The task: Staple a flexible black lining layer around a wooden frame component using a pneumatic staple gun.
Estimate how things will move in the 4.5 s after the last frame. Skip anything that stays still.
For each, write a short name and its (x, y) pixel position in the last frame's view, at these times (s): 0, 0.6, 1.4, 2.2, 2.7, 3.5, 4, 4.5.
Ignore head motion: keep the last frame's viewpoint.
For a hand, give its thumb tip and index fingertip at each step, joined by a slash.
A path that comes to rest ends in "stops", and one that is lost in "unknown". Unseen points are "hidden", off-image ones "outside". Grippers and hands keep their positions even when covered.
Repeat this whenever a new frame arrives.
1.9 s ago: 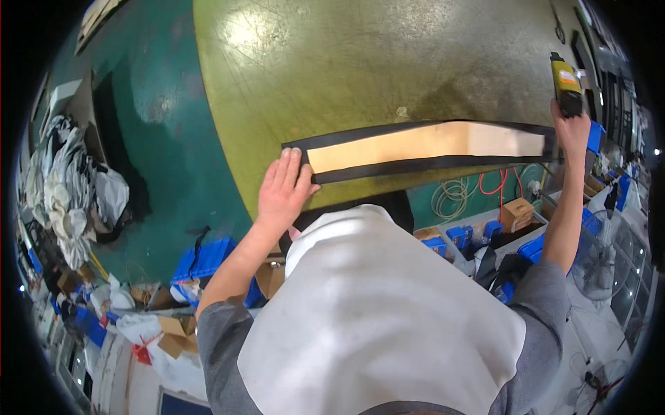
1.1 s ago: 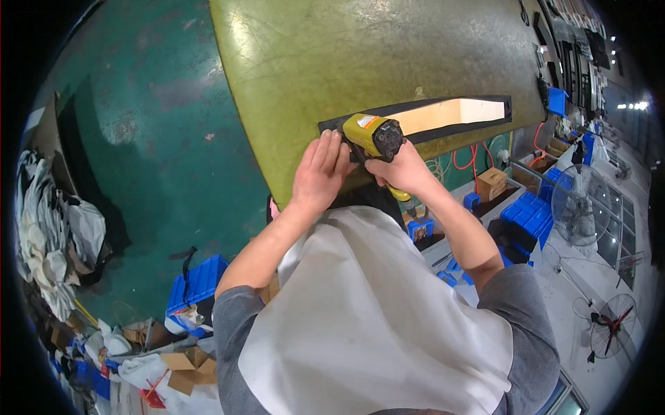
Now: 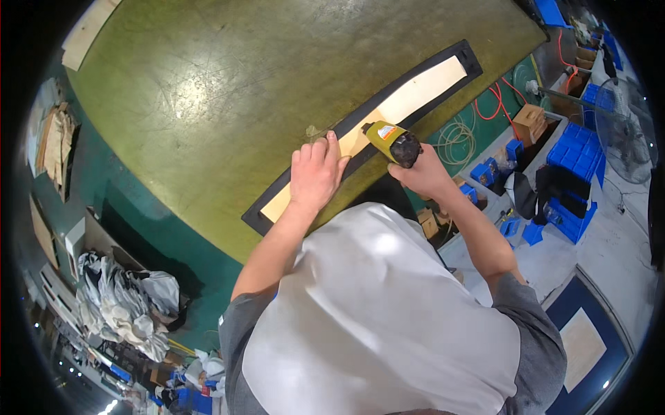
yellow pneumatic staple gun: (395, 144) (362, 154) (443, 110) (443, 85) (405, 111) (473, 23) stops
narrow wooden panel with black lining: (359, 135) (365, 130) (352, 129) (344, 146) (355, 137) outside hidden hidden
left hand: (344, 162)/(334, 135) (324, 201)/(312, 174) (381, 104)/(377, 84) (399, 118)/(390, 93) (374, 157)/(365, 128) unknown
right hand: (389, 168)/(392, 159) (363, 177)/(369, 174) (431, 132)/(433, 125) (437, 109)/(439, 109) (407, 136)/(409, 130) outside outside outside

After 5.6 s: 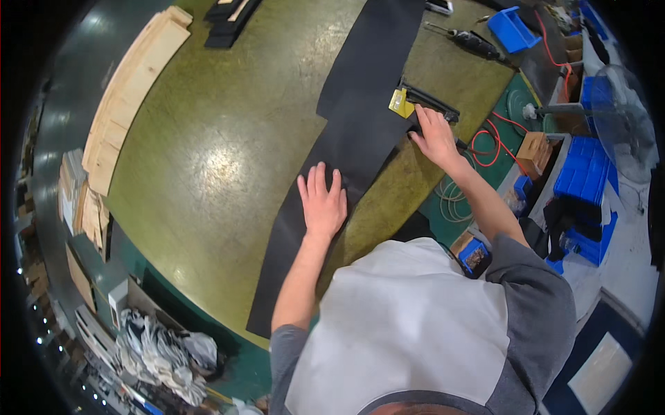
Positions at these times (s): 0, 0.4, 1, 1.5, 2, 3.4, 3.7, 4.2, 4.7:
yellow pneumatic staple gun: (416, 108) (455, 102) (407, 180) (414, 145) (419, 151) stops
black lining strip: (317, 197) (295, 221) (308, 216) (319, 215) (325, 239) (296, 238) (283, 199) stops
wide curved plywood board: hidden hidden hidden hidden (129, 109) (229, 248) (300, 257) (301, 222) (295, 219)
left hand: (344, 191)/(335, 171) (362, 196)/(356, 174) (379, 174)/(383, 149) (354, 201)/(344, 174) (278, 288)/(259, 283) (252, 299)/(240, 298) (242, 308)/(238, 303) (238, 311)/(232, 308) (237, 310)/(228, 309)
right hand: (412, 130)/(413, 105) (458, 132)/(460, 100) (431, 200)/(412, 184) (439, 164)/(422, 146) (201, 85)/(184, 81) (320, 172)/(277, 148) (361, 219)/(330, 199) (332, 233)/(306, 216) (380, 178)/(371, 149)

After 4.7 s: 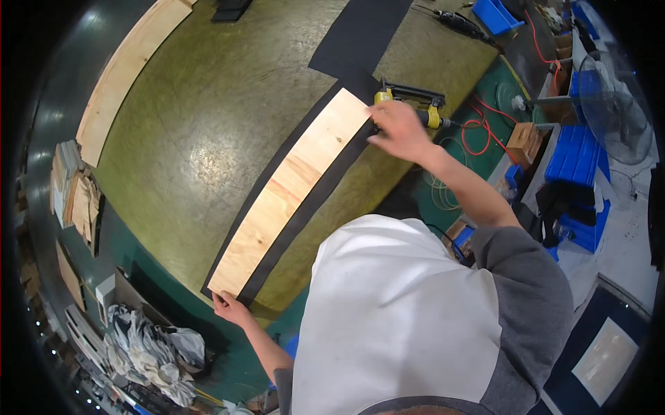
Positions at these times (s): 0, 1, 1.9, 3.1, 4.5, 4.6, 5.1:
yellow pneumatic staple gun: (407, 103) (407, 103) (407, 103) (399, 127) (239, 241) (231, 240) (233, 232)
black lining strip: (270, 169) (270, 169) (279, 166) (277, 175) (301, 224) (296, 229) (293, 241)
wide curved plywood board: (286, 187) (291, 185) (292, 174) (286, 192) (253, 242) stops
left hand: (222, 290)/(213, 290) (228, 296)/(217, 295) (336, 146)/(339, 129) (349, 141)/(349, 118) (227, 278)/(223, 290) stops
right hand: (373, 144)/(364, 112) (374, 114)/(376, 108) (375, 109)/(380, 101) (414, 147)/(413, 141) (261, 247)/(261, 232) (252, 248)/(254, 233) (250, 242)/(255, 234)

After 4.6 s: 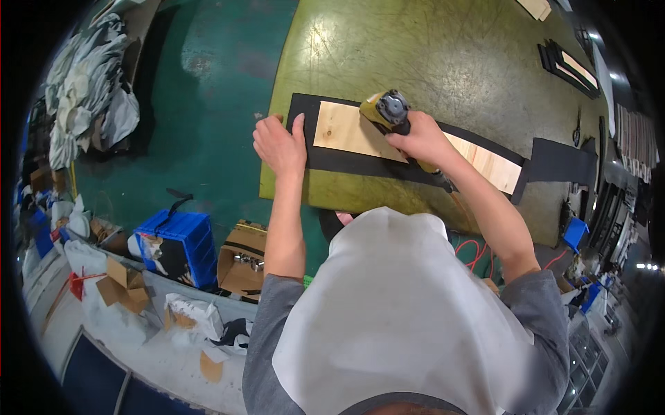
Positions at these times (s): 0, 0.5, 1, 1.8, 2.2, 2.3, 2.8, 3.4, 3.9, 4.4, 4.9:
yellow pneumatic staple gun: (390, 115) (399, 114) (394, 116) (388, 146) (385, 121) (369, 116) (361, 145) (540, 185) stops
black lining strip: (407, 172) (405, 177) (405, 179) (426, 129) (414, 181) (416, 181) (432, 125) (457, 141) (446, 195) stops
wide curved plywood board: (421, 145) (421, 145) (421, 145) (421, 145) (411, 158) (413, 159) (432, 146) (459, 168) (479, 176) (493, 169) (490, 169)
left hand: (301, 117)/(278, 118) (306, 119)/(286, 120) (308, 121)/(296, 124) (331, 130)/(329, 125) (360, 146)/(341, 126) (358, 150)/(345, 129) (363, 178)/(356, 157) (445, 167)/(453, 152) (492, 165)/(493, 160) (490, 172)/(498, 171) (489, 168)/(495, 165)
right hand: (392, 141)/(397, 135) (396, 137)/(403, 138) (397, 144)/(403, 144) (398, 169)/(397, 155) (392, 147)/(399, 143) (381, 141)/(389, 135) (380, 165)/(382, 152) (520, 187)/(523, 186) (507, 174)/(508, 175) (490, 187)/(499, 179) (492, 184)/(499, 175)

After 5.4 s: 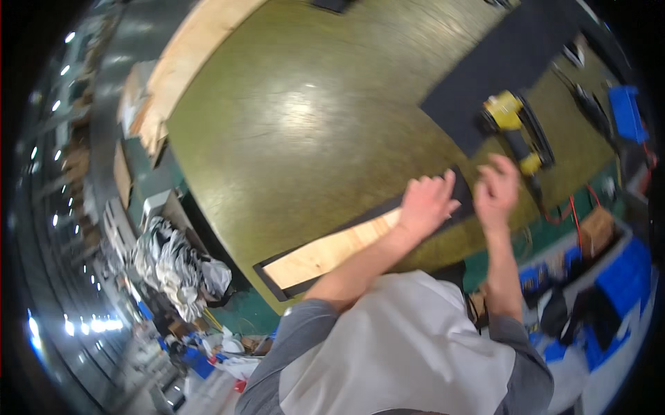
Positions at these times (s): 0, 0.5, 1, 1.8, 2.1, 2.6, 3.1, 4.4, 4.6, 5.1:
yellow pneumatic staple gun: (514, 127) (512, 159) (485, 189) (349, 165) (349, 165) (349, 165) (349, 165) (379, 114) (358, 155) (287, 279)
black lining strip: (353, 221) (366, 208) (364, 211) (376, 240) (370, 253) (344, 271) (342, 272) (369, 254) (361, 258) (340, 273)
wide curved plywood board: (348, 244) (354, 237) (352, 239) (328, 252) (328, 252) (328, 252) (328, 252) (325, 257) (322, 259) (333, 252)
left hand: (452, 205)/(449, 173) (456, 196)/(454, 172) (460, 197)/(460, 184) (274, 262)/(265, 259) (281, 250)/(278, 246) (308, 272)/(292, 261) (316, 270)/(293, 260) (304, 266)/(291, 261) (306, 268)/(292, 261) (318, 273)/(303, 258)
right hand: (488, 174)/(488, 160) (506, 182)/(506, 173) (480, 211)/(484, 214) (309, 226)/(300, 221) (293, 237)/(287, 232) (298, 249)/(293, 247) (303, 249)/(296, 246) (401, 133)/(397, 95) (375, 176)/(380, 146) (308, 284)/(312, 281)

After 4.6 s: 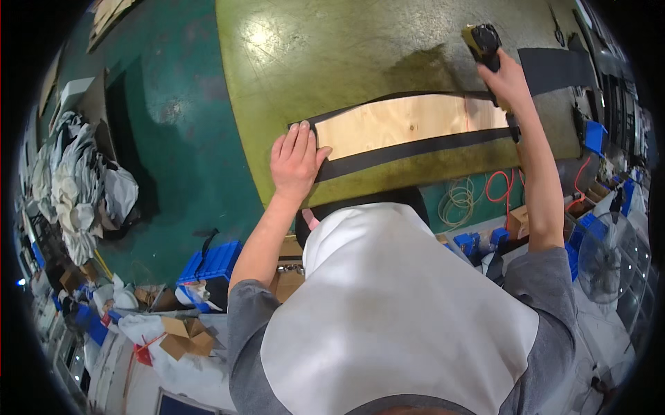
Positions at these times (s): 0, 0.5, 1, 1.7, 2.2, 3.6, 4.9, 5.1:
yellow pneumatic staple gun: (484, 50) (363, 131) (334, 132) (460, 138) (454, 134) (478, 142) (471, 114) (513, 106)
black lining strip: (414, 148) (437, 142) (430, 143) (414, 149) (403, 156) (427, 148) (414, 146) (414, 146)
wide curved plywood board: (412, 120) (427, 117) (417, 117) (424, 117) (420, 127) (428, 123) (410, 123) (410, 123)
left hand: (327, 150)/(312, 135) (344, 160)/(335, 133) (347, 162)/(337, 137) (405, 112)/(402, 96) (396, 129)/(402, 108) (417, 158)/(422, 125) (439, 170)/(438, 164) (425, 164)/(419, 161)
right hand: (477, 72)/(486, 57) (360, 159)/(362, 157) (343, 159)/(346, 163) (446, 163)/(452, 164) (435, 160)/(438, 162) (458, 165)/(460, 163) (460, 136)/(460, 126) (503, 126)/(508, 114)

